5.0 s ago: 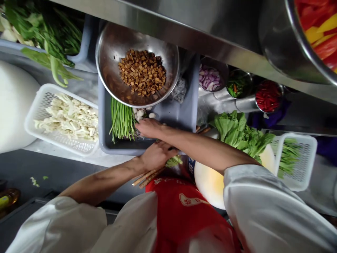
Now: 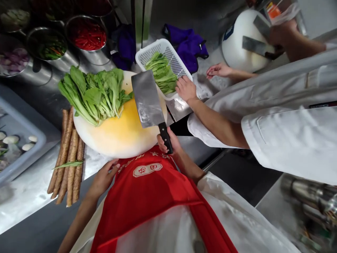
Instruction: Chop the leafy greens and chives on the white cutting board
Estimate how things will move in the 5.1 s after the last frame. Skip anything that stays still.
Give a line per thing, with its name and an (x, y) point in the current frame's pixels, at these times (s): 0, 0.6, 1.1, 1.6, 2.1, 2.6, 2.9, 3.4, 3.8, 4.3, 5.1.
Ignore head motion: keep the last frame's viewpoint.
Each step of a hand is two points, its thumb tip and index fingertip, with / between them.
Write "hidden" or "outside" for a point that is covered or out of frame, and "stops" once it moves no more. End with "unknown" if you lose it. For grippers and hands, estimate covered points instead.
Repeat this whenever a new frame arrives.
cleaver with black handle: (150, 105) (153, 99) (158, 113) (156, 110) (155, 111) (156, 118) (155, 119) (155, 118) (146, 109) (130, 109) (120, 114)
bunch of leafy greens: (95, 95) (95, 95) (99, 90) (97, 82) (115, 96) (115, 98) (113, 98) (100, 99) (77, 110) (91, 117) (84, 119)
left hand: (119, 164)/(119, 160) (101, 164)/(117, 157) (110, 105)/(82, 96) (116, 100)/(96, 92) (112, 119)/(102, 95) (138, 101)/(137, 105) (126, 106)/(134, 105) (105, 123)/(121, 113) (95, 129)/(101, 111) (119, 122)/(102, 100) (117, 121)/(106, 108)
right hand: (167, 123)/(162, 141) (170, 120)/(165, 132) (170, 133)/(166, 137) (165, 133)/(161, 131) (160, 140)/(158, 130) (153, 148)/(155, 137) (150, 149)/(154, 138) (150, 149)/(155, 137) (147, 140)/(149, 129) (146, 135)/(142, 123) (143, 145)/(139, 135)

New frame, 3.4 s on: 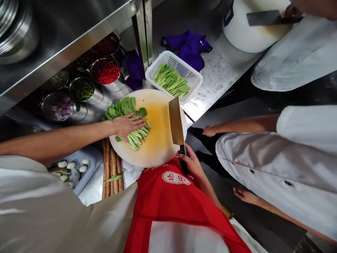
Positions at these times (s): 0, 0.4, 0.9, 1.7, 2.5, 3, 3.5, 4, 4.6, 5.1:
cleaver with black handle: (177, 126) (167, 119) (153, 122) (149, 129) (140, 122) (152, 119) (153, 118) (152, 119) (127, 123) (119, 128)
bunch of leafy greens: (129, 121) (114, 134) (124, 137) (119, 140) (121, 140) (131, 134) (133, 124) (134, 123) (138, 131) (134, 136)
left hand: (135, 139)/(145, 127) (128, 145)/(129, 129) (146, 136)/(128, 120) (144, 135)/(132, 126) (142, 141)/(137, 128) (136, 147)/(150, 139) (154, 135)/(130, 139) (151, 134)/(131, 133) (139, 148)/(128, 137) (140, 147)/(130, 136)
right hand: (180, 155)/(181, 143) (175, 147)/(174, 136) (173, 143)/(166, 132) (174, 152)/(167, 144) (161, 140)/(156, 134) (171, 140)/(168, 136) (171, 141)/(167, 137) (171, 143)/(166, 138) (156, 131)/(156, 129) (141, 127)/(142, 124)

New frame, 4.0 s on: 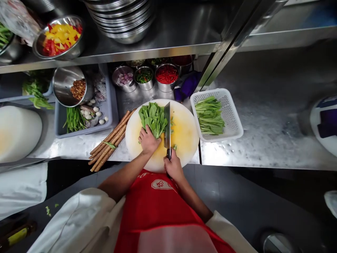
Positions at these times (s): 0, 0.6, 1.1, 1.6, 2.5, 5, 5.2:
cleaver with black handle: (168, 129) (149, 116) (142, 115) (145, 114) (146, 134) (224, 138) (229, 156)
bunch of leafy greens: (153, 119) (153, 127) (151, 129) (144, 134) (139, 138) hidden (210, 112)
left hand: (158, 138)/(146, 125) (142, 140)/(142, 126) (143, 140)/(144, 126) (141, 143)/(135, 133) (139, 147)/(134, 137) unknown
right hand: (165, 158)/(166, 151) (162, 139)/(164, 137) (156, 127)/(159, 126) (156, 138)/(157, 134) (153, 157)/(152, 149) (222, 160)/(222, 159) (230, 184)/(228, 182)

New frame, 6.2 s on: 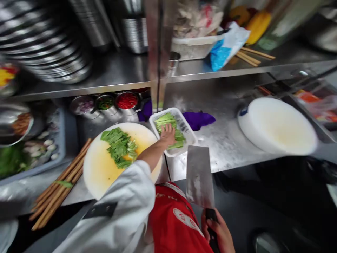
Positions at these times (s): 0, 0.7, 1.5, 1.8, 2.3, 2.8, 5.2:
cleaver with black handle: (201, 181) (155, 162) (150, 182) (128, 174) (118, 168) (117, 170) (78, 157)
pile of green leaf trimmings: (119, 145) (124, 150) (117, 159) (119, 165) (110, 162) (107, 164) hidden
left hand: (179, 144)/(175, 130) (124, 144)/(120, 138) (116, 151)/(116, 139) (126, 169)/(129, 150) (121, 162)/(116, 150) (119, 162)/(113, 151) unknown
right hand: (206, 216)/(203, 221) (161, 190)/(159, 183) (147, 215)/(149, 208) (120, 208)/(124, 201) (117, 200)/(119, 193) (119, 201)/(120, 199) (59, 186)/(69, 189)

